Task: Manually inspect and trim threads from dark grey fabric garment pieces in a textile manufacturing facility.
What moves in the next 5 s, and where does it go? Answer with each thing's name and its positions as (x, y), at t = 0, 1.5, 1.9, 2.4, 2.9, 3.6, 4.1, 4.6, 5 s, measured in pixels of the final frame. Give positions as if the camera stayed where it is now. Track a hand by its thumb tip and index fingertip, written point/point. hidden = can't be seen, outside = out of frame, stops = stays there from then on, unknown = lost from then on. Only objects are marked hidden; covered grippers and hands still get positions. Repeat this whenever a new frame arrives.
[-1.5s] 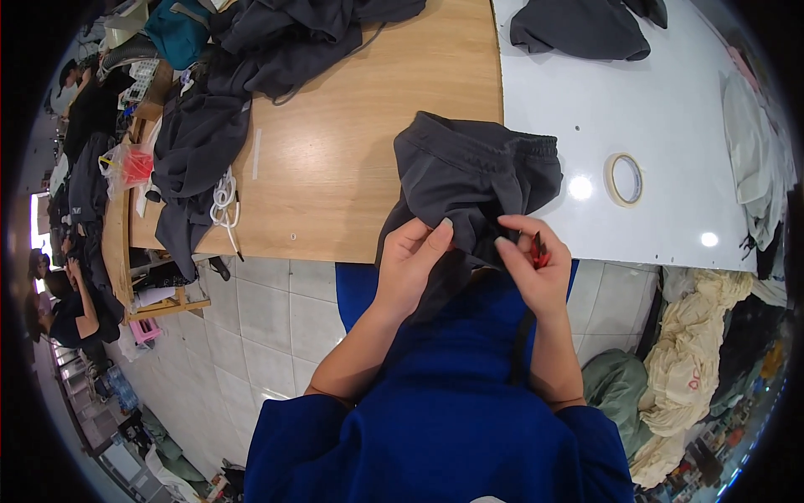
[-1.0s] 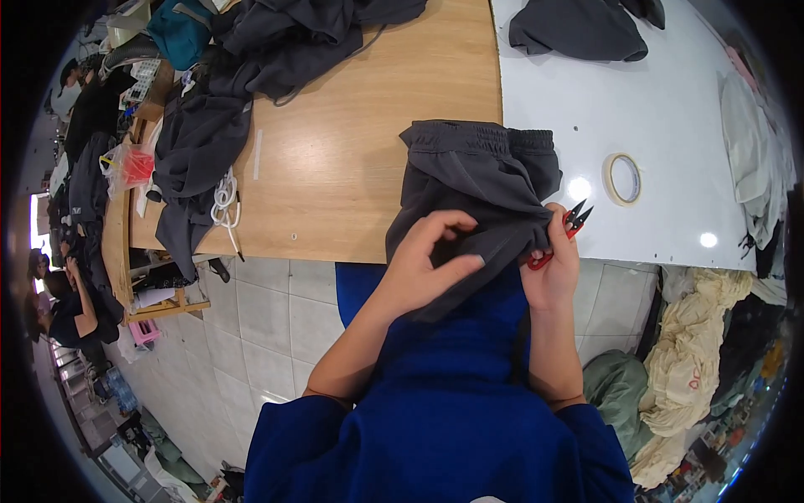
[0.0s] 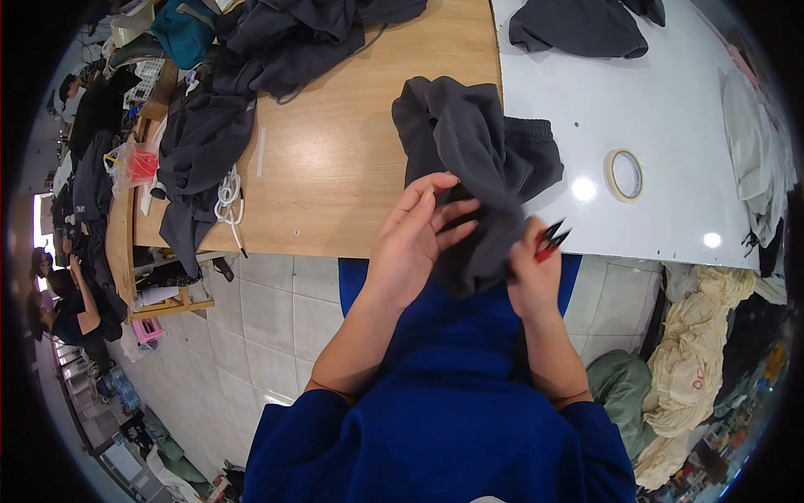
dark grey shorts: (475, 163) (465, 174) (447, 168) (451, 167) (402, 159) (389, 159) (385, 210) (408, 144) (408, 144)
red thread snips: (549, 241) (552, 230) (547, 236) (516, 200) (556, 206) (513, 243) (502, 252) (523, 233) (505, 238)
left hand: (424, 186)/(446, 180) (369, 213)/(379, 221) (335, 208)/(333, 227) (347, 211)/(366, 208) (285, 210)/(255, 191) (375, 187)/(401, 165) (287, 213)/(324, 170) (325, 151)/(332, 116) (387, 240)/(383, 203)
right hand: (505, 240)/(525, 254) (514, 222)/(530, 225) (515, 230)/(514, 215) (485, 192)/(490, 168) (543, 184)/(537, 174) (491, 230)/(475, 219) (477, 237)/(467, 216) (528, 207)/(507, 188) (494, 226)/(489, 208)

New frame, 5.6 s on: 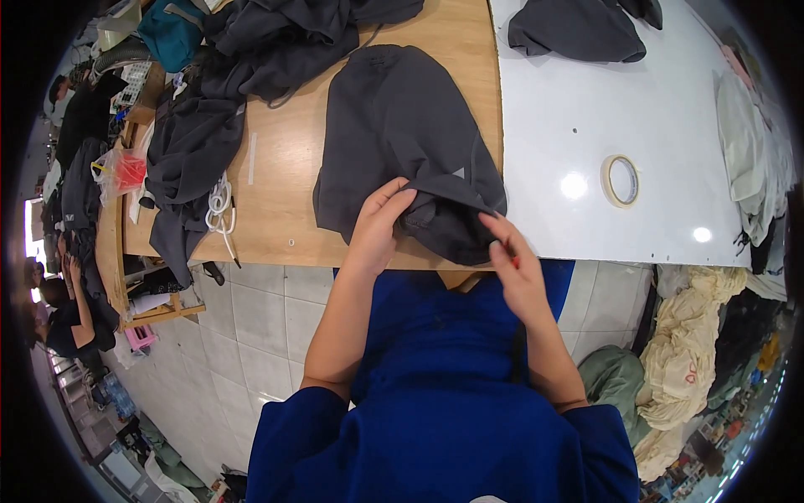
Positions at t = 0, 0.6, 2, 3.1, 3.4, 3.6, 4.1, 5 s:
dark grey shorts: (404, 151) (409, 157) (451, 184) (351, 190) (360, 190) (368, 193) (397, 197) hidden
red thread snips: (513, 257) (540, 250) (575, 236) (397, 326) (424, 310) (480, 265) (527, 217) (550, 101)
left hand: (412, 189)/(423, 189) (440, 225)/(430, 206) (403, 152)/(412, 132) (298, 253)/(335, 225) (328, 244)/(347, 228) (327, 250)/(349, 229) (332, 175)/(350, 153) (391, 94)/(374, 70)
right hand: (487, 251)/(478, 222) (555, 221)/(526, 194) (580, 213)/(564, 206) (397, 323)/(366, 305) (414, 317)/(386, 287) (450, 259)/(438, 236) (507, 204)/(505, 203) (540, 91)/(542, 88)

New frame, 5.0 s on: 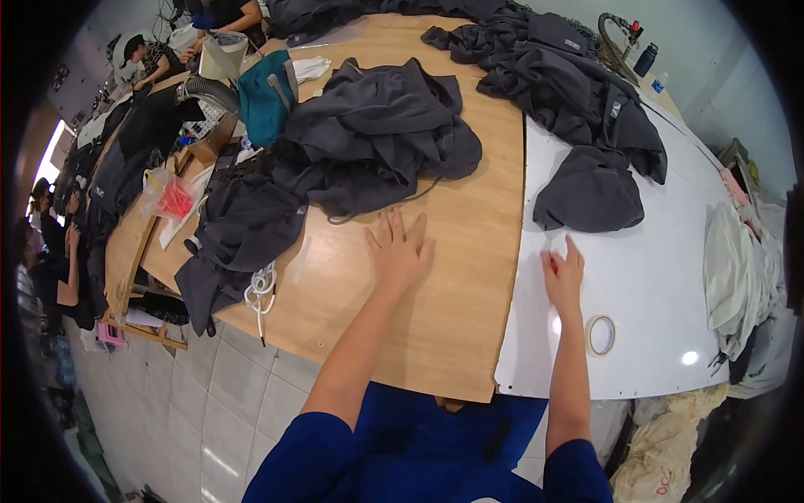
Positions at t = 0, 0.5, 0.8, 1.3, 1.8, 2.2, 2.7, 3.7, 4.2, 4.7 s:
dark grey shorts: (589, 194) (511, 278) (451, 334) (441, 344) (458, 355) (455, 378) (460, 379) (438, 359) (463, 366) (467, 369)
red thread snips: (554, 267) (456, 378) (529, 359) (542, 362) (526, 388) (510, 365) (511, 367) (499, 370) (477, 405) (482, 404)
left hand: (429, 242)/(420, 215) (421, 239)/(413, 217) (410, 255)/(412, 237) (444, 322)/(432, 308) (451, 301)/(441, 303) (465, 339)/(452, 316) (471, 344)/(461, 308) (384, 379)/(382, 363) (423, 379)/(417, 382) (429, 382)/(424, 385)
right hand: (548, 258)/(550, 254) (458, 373)/(447, 362) (524, 353)/(523, 332) (532, 354)/(538, 331) (518, 386)/(528, 361) (494, 366)/(500, 352) (497, 370)/(501, 356) (498, 379)/(495, 354) (466, 408)/(475, 386) (477, 405)/(487, 389)

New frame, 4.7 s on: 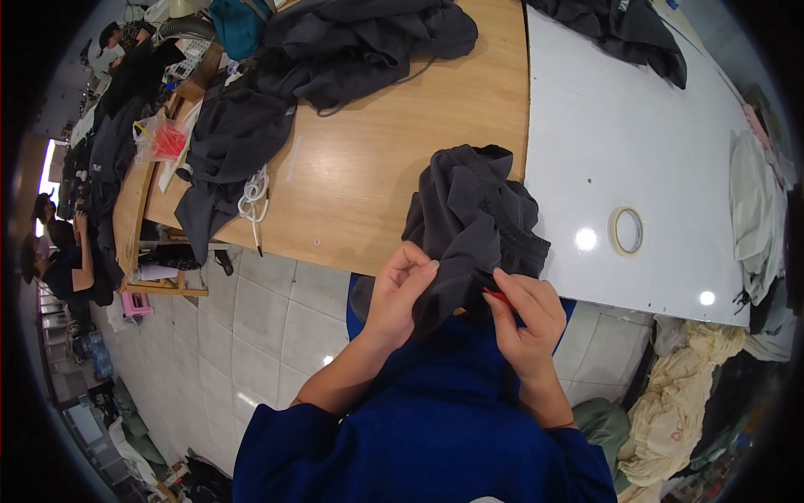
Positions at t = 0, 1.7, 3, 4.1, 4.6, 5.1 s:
dark grey shorts: (467, 233) (439, 169) (459, 238) (467, 239) (468, 241) (458, 232)
red thread snips: (495, 293) hidden (600, 270) (498, 279) (491, 269) (574, 255)
left hand: (431, 267)/(426, 270) (293, 97)/(300, 76) (386, 195)/(377, 195) (444, 230)/(425, 226) (445, 229)/(428, 225) (399, 186)/(388, 167)
right hand: (490, 296)/(499, 273) (570, 272)/(573, 250) (608, 257)/(610, 241) (485, 280)/(498, 255) (480, 268)/(493, 244) (572, 260)/(576, 238)

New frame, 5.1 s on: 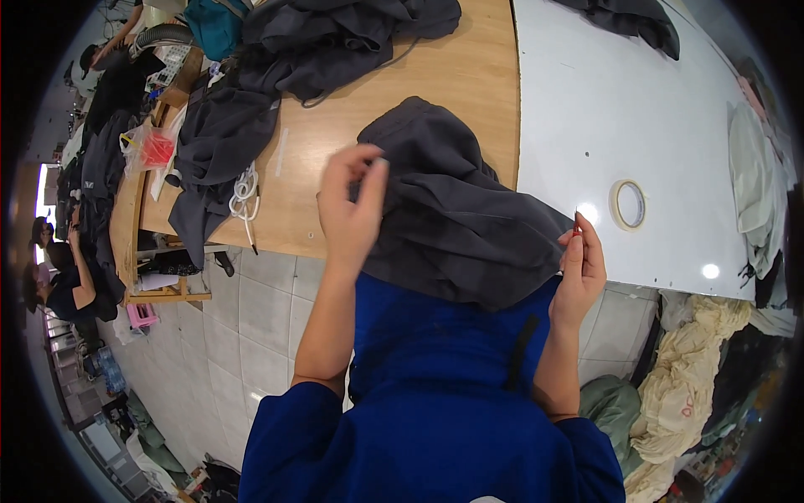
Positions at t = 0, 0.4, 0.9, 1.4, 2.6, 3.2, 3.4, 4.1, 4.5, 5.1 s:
dark grey shorts: (452, 214) (449, 212) (447, 204) hidden (451, 207) (436, 202) (436, 202) (445, 207) (463, 205) (464, 206)
red thread snips: (575, 231) (543, 242) (493, 247) (491, 249) (526, 247) (578, 238) (586, 244) (578, 228) (481, 287) (487, 288)
left hand: (387, 171)/(374, 152) (437, 217)/(435, 192) (446, 229)/(459, 219) unknown
right hand: (573, 237)/(577, 213) (534, 248)/(541, 222) (486, 251)/(493, 227) (485, 255)/(492, 232) (522, 252)/(532, 230) (580, 240)/(582, 221) (572, 243)/(578, 222) (566, 231)/(567, 215) (460, 289)/(468, 264) (465, 284)/(470, 267)

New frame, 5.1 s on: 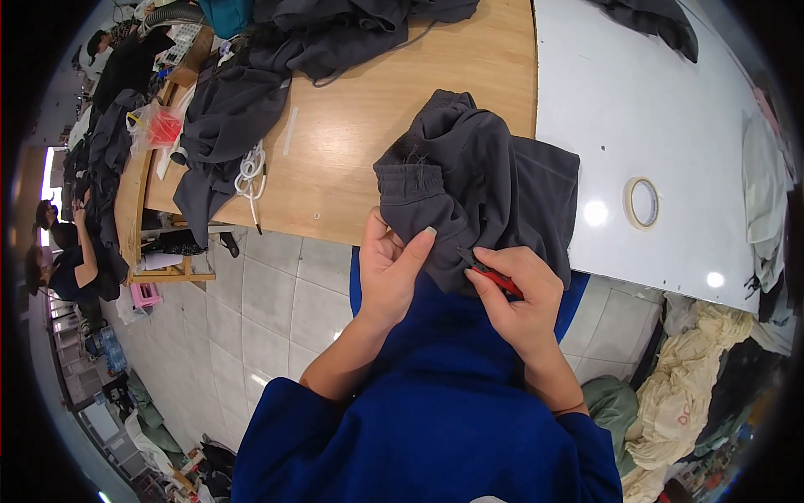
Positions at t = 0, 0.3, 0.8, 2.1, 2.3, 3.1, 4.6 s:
red thread snips: (498, 278) (502, 274) (545, 234) (502, 252) (483, 245) (502, 230) (510, 259)
left hand: (428, 233)/(413, 207) (428, 233)/(414, 203) (378, 200)/(345, 177) (437, 193)/(433, 195) (437, 201)/(431, 194) (456, 216)/(457, 199) (460, 226)/(468, 223)
right hand: (475, 272)/(481, 255) (479, 274)/(486, 254) (548, 235)/(543, 212) (481, 253)/(487, 224) (463, 252)/(470, 222) (484, 237)/(495, 204) (472, 234)/(476, 217)

